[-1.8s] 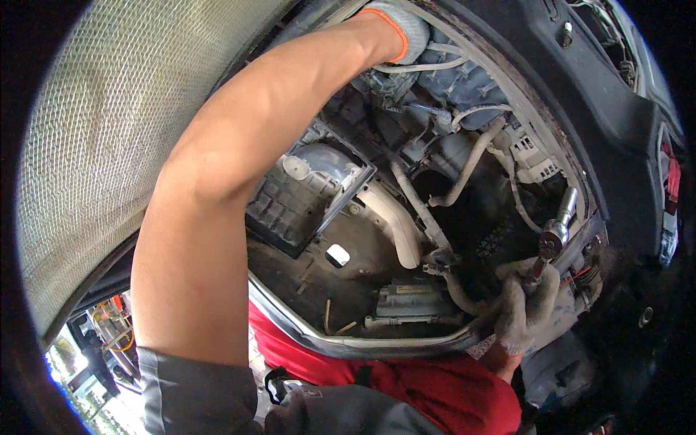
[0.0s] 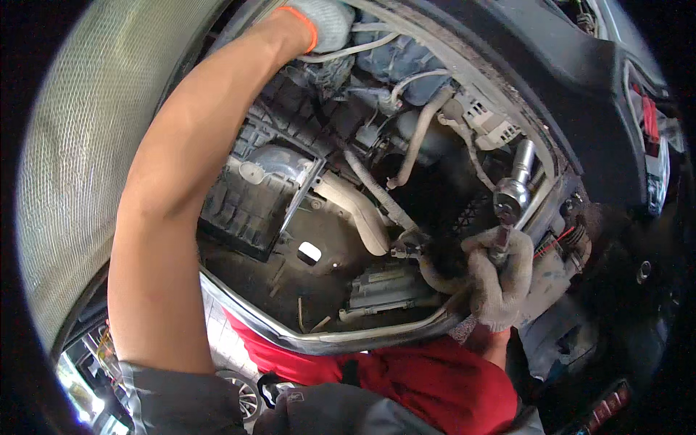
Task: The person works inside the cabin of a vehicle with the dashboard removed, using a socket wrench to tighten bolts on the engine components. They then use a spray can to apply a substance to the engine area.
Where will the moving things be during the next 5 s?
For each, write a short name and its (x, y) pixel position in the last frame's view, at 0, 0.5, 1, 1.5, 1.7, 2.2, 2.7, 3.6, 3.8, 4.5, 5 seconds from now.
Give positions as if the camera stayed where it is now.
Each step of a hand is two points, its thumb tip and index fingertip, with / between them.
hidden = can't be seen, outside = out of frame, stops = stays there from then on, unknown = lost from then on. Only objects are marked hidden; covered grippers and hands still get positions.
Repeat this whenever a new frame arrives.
ratchet socket wrench: (503, 231) (489, 228) (486, 227) (474, 224) (478, 221) (492, 222) (487, 220) (483, 223) (486, 222) (555, 27) (557, 45)
left hand: (344, 20)/(340, 15) (333, 28)/(327, 24) (330, 24)/(332, 16) (317, 32)/(305, 27) (305, 31)/(303, 22) (304, 31)/(304, 21) (315, 30)/(303, 18) (337, 32)/(332, 17) (337, 33)/(329, 21) (341, 30)/(333, 25) (341, 29)/(332, 25)
right hand: (478, 258)/(490, 240) (467, 253)/(482, 237) (465, 254)/(485, 232) (465, 256)/(475, 234) (467, 256)/(480, 233) (473, 260)/(491, 242) (473, 256)/(487, 235) (469, 255)/(482, 234) (471, 253)/(487, 234) (545, 75)/(558, 46) (532, 162)/(575, 126)

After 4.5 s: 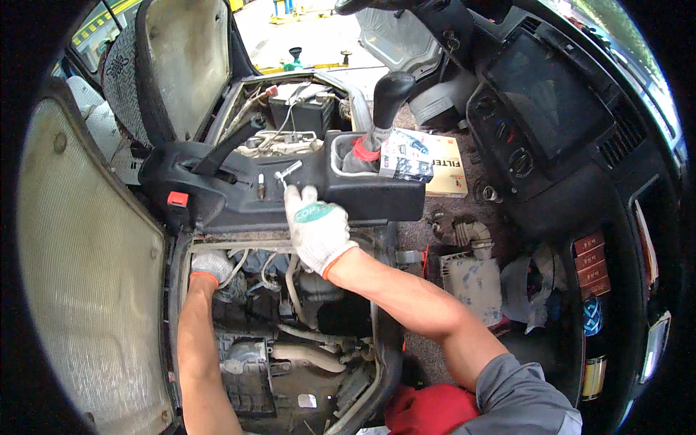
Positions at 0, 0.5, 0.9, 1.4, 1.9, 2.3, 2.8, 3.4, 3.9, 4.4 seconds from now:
left hand: (225, 257)/(220, 255) (224, 258)/(219, 256) (223, 260)/(218, 258) (219, 262)/(214, 259) (220, 262)/(214, 258) (221, 261)/(214, 257) (226, 259)/(217, 259) (214, 264)/(201, 259) (229, 257)/(215, 261) (218, 259)/(207, 262)
right hand: (303, 215)/(298, 191) (316, 267)/(309, 236) (331, 308)/(323, 290) stops

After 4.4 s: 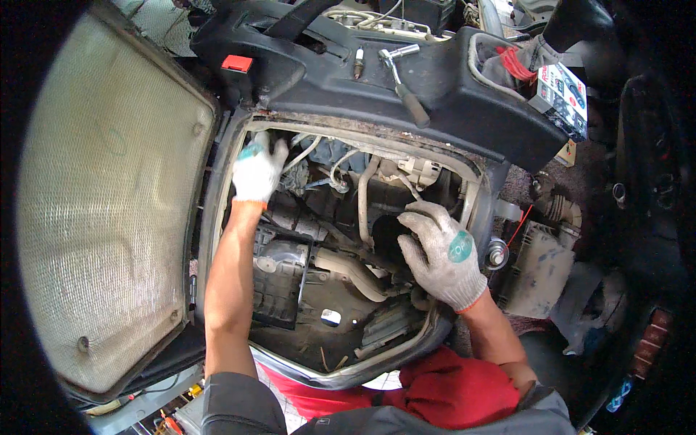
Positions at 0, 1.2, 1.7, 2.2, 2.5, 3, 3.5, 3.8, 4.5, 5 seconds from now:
left hand: (280, 142)/(266, 144) (270, 146)/(270, 136) (280, 138)/(279, 134) (280, 135)/(278, 130) (275, 140)/(273, 131) (278, 141)/(272, 140) (277, 148)/(275, 134) (292, 145)/(289, 140) (255, 150)/(256, 144) (265, 178)/(262, 174)
right hand: (407, 239)/(407, 220) (403, 243)/(404, 222) (403, 244)/(402, 223) (397, 245)/(399, 225) (400, 245)/(401, 227) (401, 245)/(401, 226) (383, 242)/(377, 213) (281, 167)/(279, 154) (283, 134)/(283, 128) (286, 140)/(290, 137)

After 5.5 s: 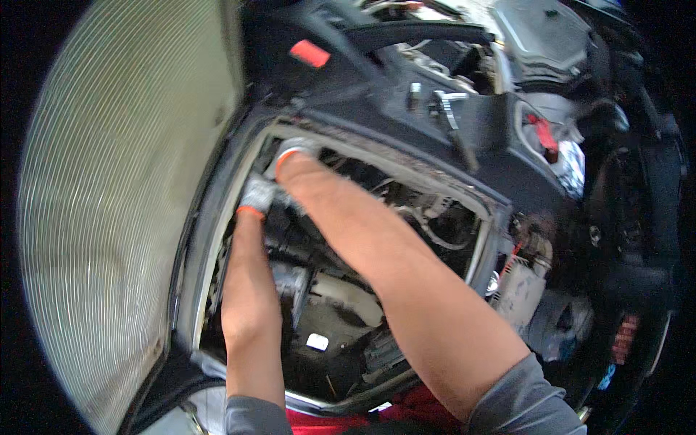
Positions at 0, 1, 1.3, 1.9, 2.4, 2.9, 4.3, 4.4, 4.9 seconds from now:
left hand: (269, 176)/(266, 171) (299, 156)/(296, 147) (294, 155)/(295, 146) (293, 151)/(291, 143) (294, 153)/(292, 146) (291, 150)/(291, 145) (281, 144)/(283, 138) (280, 144)/(282, 138) (275, 145)/(278, 139)
right hand: (270, 168)/(280, 156) (287, 158)/(300, 144) (291, 150)/(298, 141) (286, 151)/(287, 148) (292, 162)/(292, 158) (283, 156)/(282, 149) (276, 160)/(275, 151) stops

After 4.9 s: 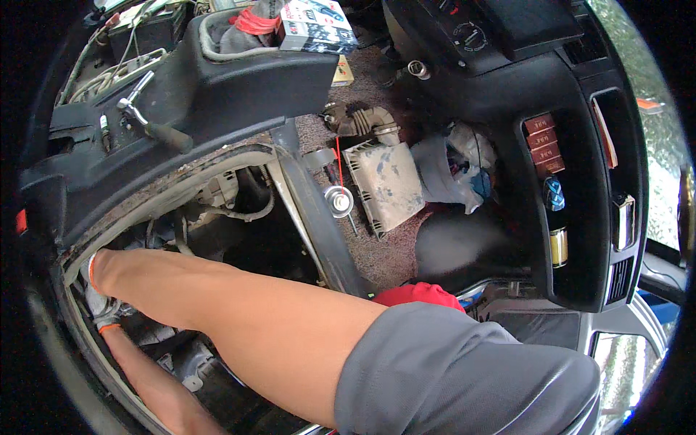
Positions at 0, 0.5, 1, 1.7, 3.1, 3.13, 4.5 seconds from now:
left hand: (101, 271)/(99, 263) (100, 273)/(98, 264) (98, 272)/(97, 263) (96, 274)/(98, 261) (88, 321)/(83, 296) (89, 321)/(85, 299) (83, 330)/(79, 301)
right hand: (109, 291)/(103, 284) (107, 288)/(100, 280) (105, 285)/(99, 277) (101, 289)/(99, 280) (264, 239)/(241, 221) (270, 235)/(246, 218) (371, 162)/(362, 152)

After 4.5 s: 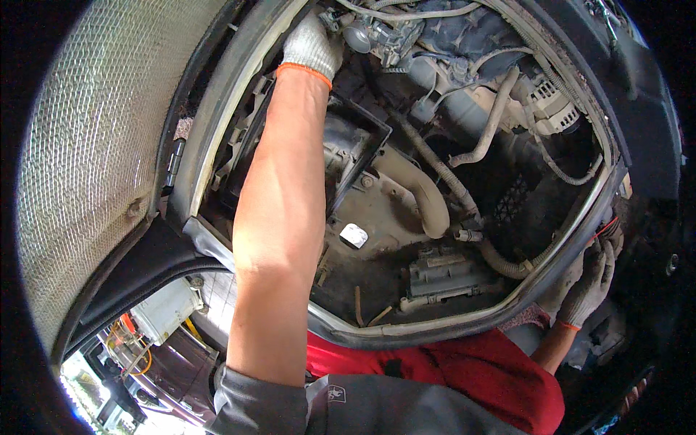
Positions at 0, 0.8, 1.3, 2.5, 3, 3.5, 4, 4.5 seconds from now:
spray can with red straw: (572, 245) (572, 245) (633, 306) (419, 119) (399, 105) (409, 102) (391, 100) (400, 98)
left hand: outside (311, 24)/(313, 29) (334, 21)/(325, 17) (313, 16)/(316, 18) (295, 30)/(296, 32) (325, 22)/(327, 23) (306, 33)/(306, 30) (320, 26)/(324, 23)
right hand: (605, 257)/(604, 242) (545, 249)/(579, 240) (638, 323)/(650, 289) (396, 114)/(385, 57) (374, 107)/(366, 54) (387, 103)/(377, 52) (371, 105)/(360, 53) (379, 103)/(370, 52)

